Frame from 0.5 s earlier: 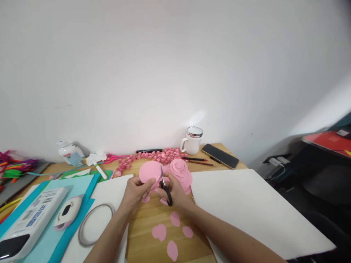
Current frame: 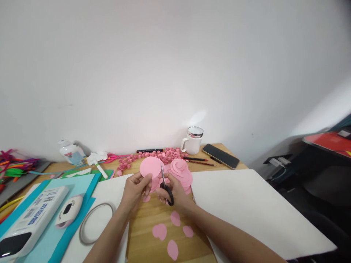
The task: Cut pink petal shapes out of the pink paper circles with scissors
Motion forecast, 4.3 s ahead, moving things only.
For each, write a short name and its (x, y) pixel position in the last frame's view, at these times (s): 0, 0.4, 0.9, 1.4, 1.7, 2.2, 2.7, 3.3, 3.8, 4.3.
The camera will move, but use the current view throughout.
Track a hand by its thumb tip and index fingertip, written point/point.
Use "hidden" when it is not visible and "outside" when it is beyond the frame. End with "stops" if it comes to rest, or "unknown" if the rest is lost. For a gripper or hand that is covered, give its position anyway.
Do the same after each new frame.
left hand: (153, 175)/(149, 185) (155, 178)/(146, 188) (154, 176)/(144, 188) (159, 180)/(150, 191) (159, 181)/(151, 189) (157, 179)/(149, 188) (156, 178)/(149, 186) (158, 180)/(150, 186) (157, 177)/(150, 189) (159, 180)/(151, 190)
right hand: (156, 191)/(159, 181) (153, 195)/(160, 182) (155, 192)/(158, 185) (152, 200)/(159, 191) (153, 200)/(159, 190) (153, 196)/(157, 190) (152, 201)/(157, 191) (153, 196)/(157, 189) (152, 198)/(157, 192) (153, 197)/(159, 186)

